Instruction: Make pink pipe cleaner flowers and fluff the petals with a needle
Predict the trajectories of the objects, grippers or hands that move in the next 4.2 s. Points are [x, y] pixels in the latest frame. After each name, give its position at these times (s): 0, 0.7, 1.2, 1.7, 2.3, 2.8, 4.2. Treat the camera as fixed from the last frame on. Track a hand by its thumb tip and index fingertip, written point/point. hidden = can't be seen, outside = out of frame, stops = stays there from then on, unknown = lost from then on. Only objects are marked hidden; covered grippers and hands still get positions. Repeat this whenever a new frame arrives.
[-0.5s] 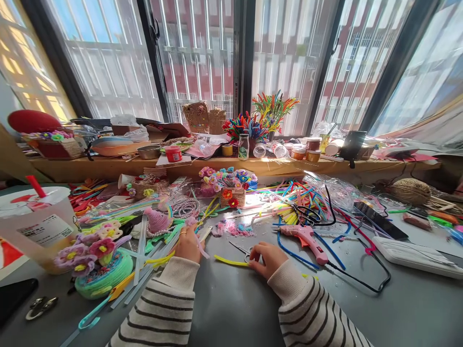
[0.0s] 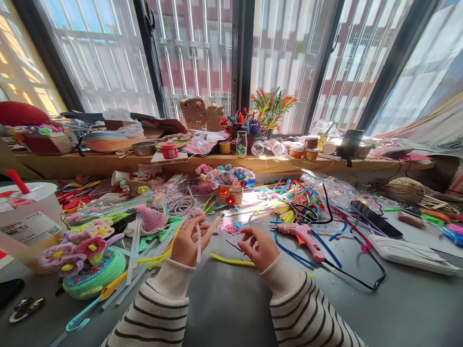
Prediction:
pink pipe cleaner flower: [198, 234] [207, 244] [199, 236] [201, 231] [213, 244] [187, 239] hidden
slim gold lighter: [214, 226] [232, 232] [243, 232] [249, 230] [246, 233] [241, 240] [250, 235]
left hand: [211, 232]/[206, 219] [227, 234]/[227, 225] [214, 228]/[218, 227] [214, 227]/[213, 225] [215, 245]/[221, 234] [195, 234]/[195, 223] unknown
right hand: [239, 244]/[240, 234] [234, 231]/[232, 228] [245, 224]/[244, 227] [251, 222]/[248, 218] [248, 225]/[244, 225] [242, 233]/[239, 232] [254, 225]/[248, 226]

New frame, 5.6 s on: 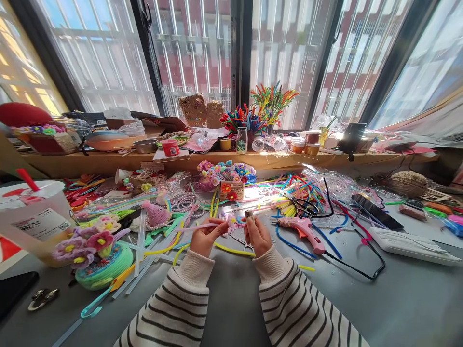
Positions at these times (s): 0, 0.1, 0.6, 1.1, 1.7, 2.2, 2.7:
pink pipe cleaner flower: [208, 226] [209, 225] [204, 221] [215, 218] [210, 218] stops
slim gold lighter: [250, 222] [250, 221] [244, 226] [243, 224] [242, 222] [240, 221] [238, 219]
left hand: [229, 225]/[226, 223] [228, 224]/[224, 222] [222, 220]/[217, 215] [226, 222]/[224, 217] [222, 217]/[219, 215] stops
right hand: [248, 220]/[242, 222] [250, 218]/[243, 221] [244, 212]/[242, 236] unknown

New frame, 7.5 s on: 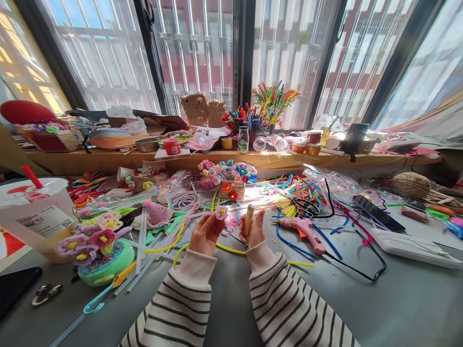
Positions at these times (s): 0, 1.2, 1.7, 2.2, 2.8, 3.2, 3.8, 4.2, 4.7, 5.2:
pink pipe cleaner flower: [213, 217] [198, 216] [190, 211] [213, 217] [204, 211] [202, 216] [223, 230] [227, 233] stops
slim gold lighter: [248, 220] [228, 219] [204, 251] [204, 251] [204, 251] [204, 251] hidden hidden hidden hidden
small metal scissors: hidden hidden hidden hidden [239, 240] [242, 242] [247, 233] [241, 231] [228, 235] [238, 232]
left hand: [215, 216]/[212, 214] [201, 215]/[198, 215] [193, 212]/[191, 211] [219, 223]/[220, 220] [216, 218]/[216, 215] [217, 218]/[218, 213] [223, 220]/[225, 213] [228, 223]/[217, 223] [229, 224]/[216, 221] [225, 223]/[224, 222]
right hand: [263, 210]/[242, 220] [232, 225]/[228, 223] [216, 240]/[211, 232] [229, 226]/[227, 225] [239, 221]/[238, 219] [252, 245]/[253, 244] [250, 240]/[251, 241] [236, 236]/[239, 243] [225, 245]/[230, 249] [230, 240]/[231, 251]

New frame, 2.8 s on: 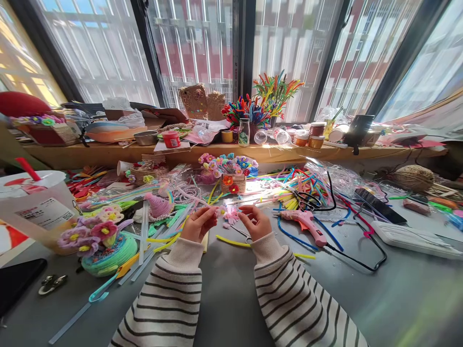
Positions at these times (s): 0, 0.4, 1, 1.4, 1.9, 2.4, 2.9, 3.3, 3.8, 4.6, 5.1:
pink pipe cleaner flower: [205, 203] [203, 209] [224, 223] [228, 225] [228, 223] [228, 227] [229, 222] [228, 225] [225, 219] [225, 222] [227, 225]
small metal scissors: [240, 232] [243, 235] [248, 226] [242, 223] [229, 228] [239, 224] [238, 242] [235, 245] [237, 240] [234, 242] [233, 244]
left hand: [217, 211]/[217, 208] [218, 211]/[219, 206] [224, 213]/[226, 206] [230, 216]/[218, 215] [230, 217]/[217, 214] [226, 215]/[225, 215] [226, 210]/[228, 208] [229, 210]/[230, 208] [222, 208]/[224, 205] [224, 210]/[226, 209] [225, 212]/[228, 212]
right hand: [240, 214]/[239, 212] [253, 237]/[254, 236] [251, 233]/[252, 233] [238, 228]/[240, 235] [226, 237]/[232, 241] [231, 232]/[233, 243] [230, 259]/[242, 263] [229, 265]/[244, 267] [232, 253]/[245, 265] [228, 258]/[247, 263] [226, 261]/[243, 266]

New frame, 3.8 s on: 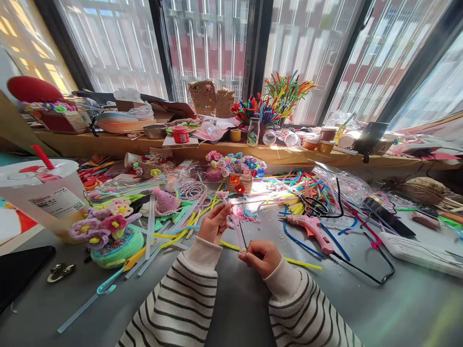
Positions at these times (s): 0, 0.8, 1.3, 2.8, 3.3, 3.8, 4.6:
pink pipe cleaner flower: [233, 220] [234, 223] [235, 225] [232, 225] [237, 231] [230, 227] [250, 213]
small metal scissors: [244, 241] [240, 243] [239, 245] [239, 244] [238, 252] [239, 247] [252, 232]
left hand: [231, 208]/[232, 205] [233, 211]/[234, 210] [234, 212]/[236, 212] [232, 210]/[232, 210] [236, 214]/[236, 216] [236, 214]/[237, 215] [246, 223]/[246, 227]
right hand: [239, 254]/[251, 267] [234, 259]/[253, 266] [233, 262]/[249, 269] [234, 258]/[249, 268] [230, 268]/[245, 271] [231, 262]/[253, 265] [245, 241]/[261, 252]

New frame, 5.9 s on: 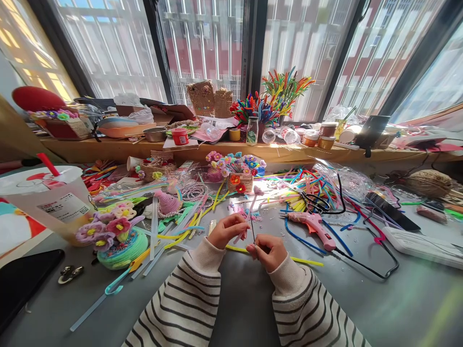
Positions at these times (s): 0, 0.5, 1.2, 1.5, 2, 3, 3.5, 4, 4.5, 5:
pink pipe cleaner flower: [251, 212] [254, 215] [252, 219] [247, 219] [251, 219] [251, 219] [252, 222] [253, 222] [254, 221] [251, 224]
left hand: [247, 226]/[246, 229] [250, 231]/[247, 236] [252, 230]/[248, 235] [249, 226]/[245, 230] [251, 230]/[247, 236] [252, 231]/[246, 236] [251, 232]/[246, 236] [252, 234]/[246, 238] [252, 232]/[247, 236] [251, 228]/[247, 235]

